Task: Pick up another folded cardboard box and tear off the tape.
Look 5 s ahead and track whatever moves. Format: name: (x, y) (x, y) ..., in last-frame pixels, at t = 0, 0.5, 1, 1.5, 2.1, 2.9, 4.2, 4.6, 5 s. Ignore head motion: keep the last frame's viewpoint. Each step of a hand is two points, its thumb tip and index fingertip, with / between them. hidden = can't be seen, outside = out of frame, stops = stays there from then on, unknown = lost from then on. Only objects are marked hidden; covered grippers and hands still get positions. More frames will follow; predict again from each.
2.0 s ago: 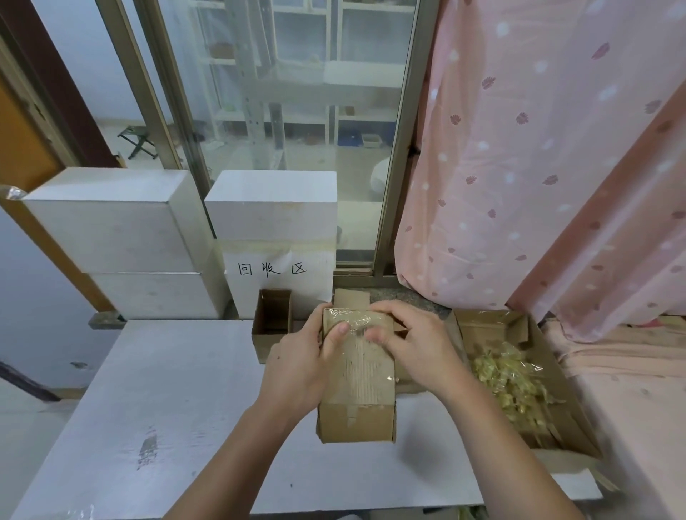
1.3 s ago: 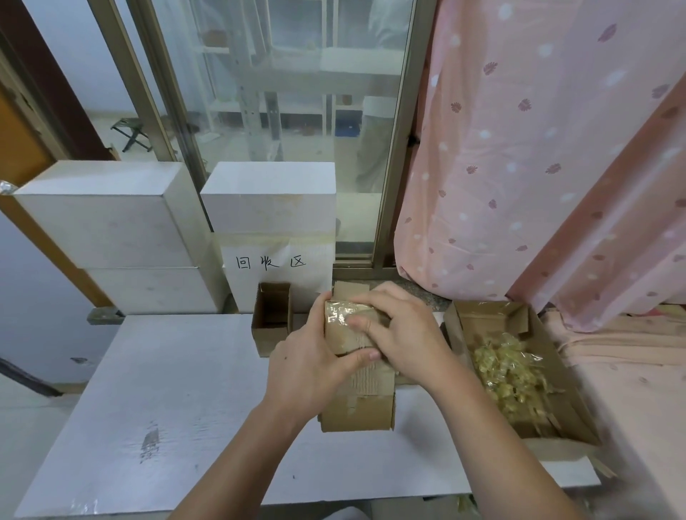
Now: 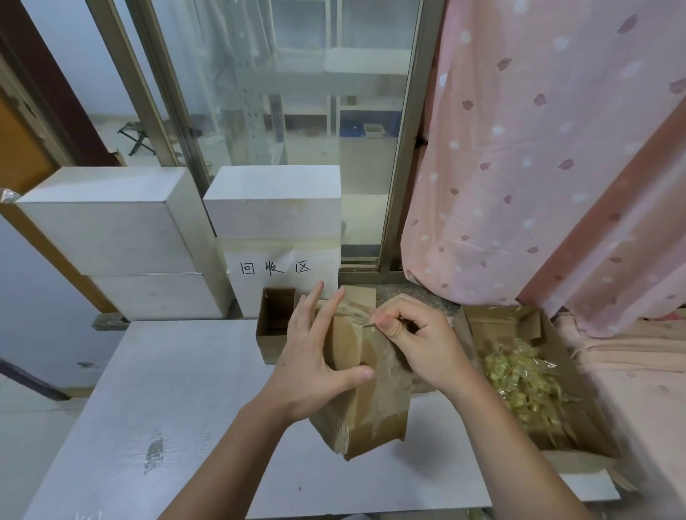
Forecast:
taped brown cardboard box: (362, 377) (355, 369) (346, 357) (354, 351) (355, 356) (348, 355) (334, 362) (331, 364) (333, 377)
left hand: (378, 368)/(345, 285) (363, 332)/(337, 286) (363, 319)/(341, 279) (401, 357)/(346, 267) (400, 357)/(346, 268) (402, 350)/(353, 264) (387, 360)/(347, 270) (391, 357)/(349, 283) (373, 366)/(340, 302)
right hand: (376, 311)/(372, 322) (384, 307)/(374, 304) (376, 316)/(383, 308) (368, 329)/(386, 301) (375, 327)/(378, 298) (375, 327)/(383, 298) (367, 331)/(373, 308) (378, 311)/(371, 306) (371, 352)/(360, 307)

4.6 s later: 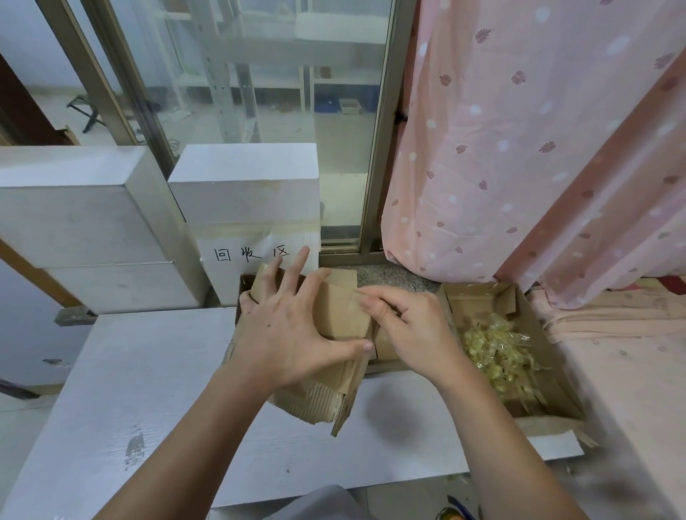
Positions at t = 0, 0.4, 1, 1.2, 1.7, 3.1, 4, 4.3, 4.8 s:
taped brown cardboard box: (315, 354) (317, 367) (339, 352) (344, 344) (350, 347) (367, 334) (345, 354) stops
left hand: (376, 345)/(331, 270) (358, 354)/(322, 289) (364, 334)/(329, 277) (366, 323)/(332, 272) (372, 327)/(339, 272) (335, 295)/(335, 285) (319, 288)/(327, 289) (327, 294)/(339, 287) (323, 286)/(330, 277)
right hand: (361, 297)/(354, 292) (356, 339)/(343, 294) (356, 271)/(353, 275) (366, 255)/(359, 274) (369, 253)/(370, 281) (358, 295)/(377, 273) (357, 296)/(356, 288) (363, 297)/(361, 295) (360, 300)/(357, 290)

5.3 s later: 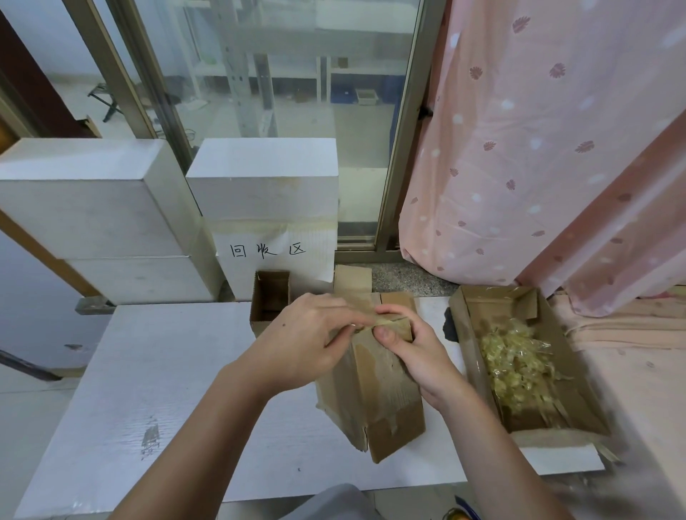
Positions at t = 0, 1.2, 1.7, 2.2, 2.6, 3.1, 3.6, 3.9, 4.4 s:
taped brown cardboard box: (371, 381) (338, 353) (336, 339) (340, 329) (349, 339) (353, 341) (357, 340) (356, 338) (361, 332)
left hand: (354, 324)/(377, 319) (358, 337)/(311, 274) (370, 323)/(313, 253) (384, 317)/(327, 248) (392, 327)/(338, 250) (395, 327)/(339, 256) (405, 326)/(349, 248) (408, 324)/(350, 243) (410, 317)/(352, 241)
right hand: (373, 326)/(373, 307) (388, 295)/(382, 280) (372, 307)/(387, 277) (399, 291)/(395, 281) (404, 301)/(409, 291) (402, 310)/(409, 293) (409, 312)/(415, 295) (428, 299)/(416, 291) (437, 287)/(421, 292)

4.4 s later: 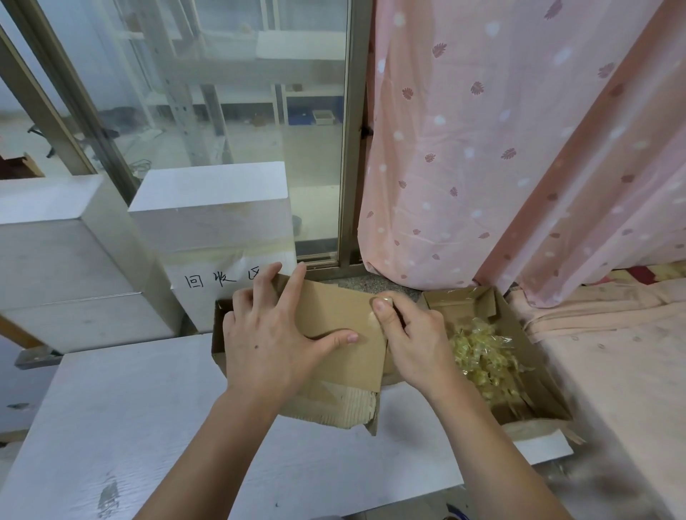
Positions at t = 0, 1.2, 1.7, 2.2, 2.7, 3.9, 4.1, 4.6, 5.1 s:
taped brown cardboard box: (315, 352) (328, 346) (310, 354) (302, 359) (307, 363) (305, 349) (305, 347) (316, 348) (312, 344)
left hand: (360, 331)/(299, 262) (323, 314)/(270, 264) (301, 312)/(256, 267) (290, 314)/(253, 272) (299, 315)/(266, 278) (290, 301)/(249, 259) (297, 303)/(246, 253) (317, 309)/(260, 258) (313, 302)/(261, 252)
right hand: (385, 299)/(372, 304) (373, 312)/(386, 290) (369, 322)/(368, 293) (374, 318)/(363, 299) (372, 311)/(369, 312) (356, 314)/(367, 278) (370, 308)/(377, 278) (390, 314)/(386, 311) (383, 318)/(384, 314)

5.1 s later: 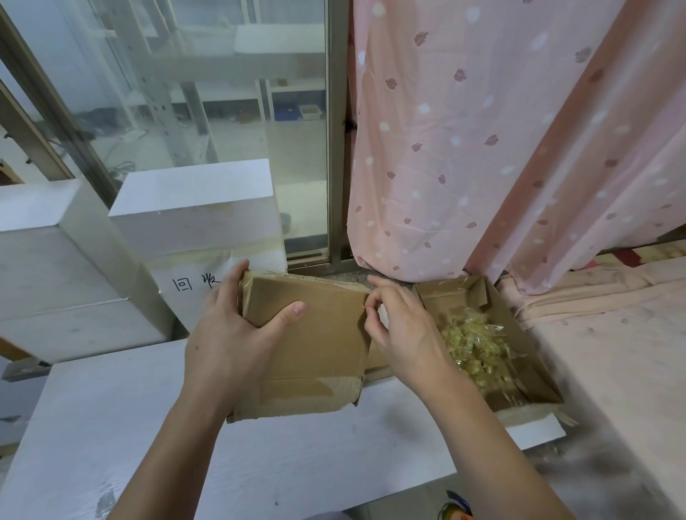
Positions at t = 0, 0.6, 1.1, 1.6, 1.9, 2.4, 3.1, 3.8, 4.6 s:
taped brown cardboard box: (301, 343) (309, 343) (317, 344) (312, 331) (309, 322) (301, 320) (289, 321) (294, 361) (299, 377)
left hand: (300, 301)/(246, 252) (299, 298)/(247, 252) (311, 301)/(259, 254) (302, 309)/(252, 251) (305, 325)/(248, 261) (290, 335)/(235, 266) (292, 354)/(223, 287) (287, 367)/(221, 303) (292, 373)/(226, 310)
right hand: (373, 313)/(373, 309) (387, 301)/(384, 289) (390, 301)/(391, 303) (393, 295)/(396, 286) (382, 298)/(377, 293) (383, 299)/(378, 298) (350, 316)/(354, 295) (369, 325)/(365, 326) (371, 344)/(366, 322)

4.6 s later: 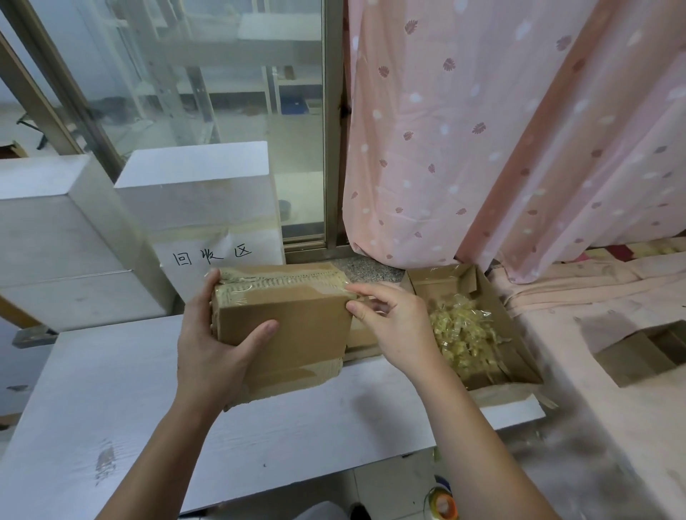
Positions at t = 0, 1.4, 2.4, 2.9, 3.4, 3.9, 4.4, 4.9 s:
taped brown cardboard box: (282, 330) (293, 314) (283, 305) (268, 302) (268, 308) (254, 322) (267, 335) (291, 328)
left hand: (275, 325)/(218, 268) (288, 296)/(227, 251) (276, 302)/(220, 251) (257, 311)/(210, 259) (253, 317)/(212, 262) (227, 315)/(203, 266) (239, 309)/(220, 274) (302, 326)/(281, 285)
right hand: (350, 306)/(346, 285) (363, 280)/(354, 249) (347, 266)/(342, 265) (336, 272)/(326, 271) (333, 278)/(328, 279) (316, 274)/(302, 262) (313, 276)/(307, 270) (286, 296)/(282, 292)

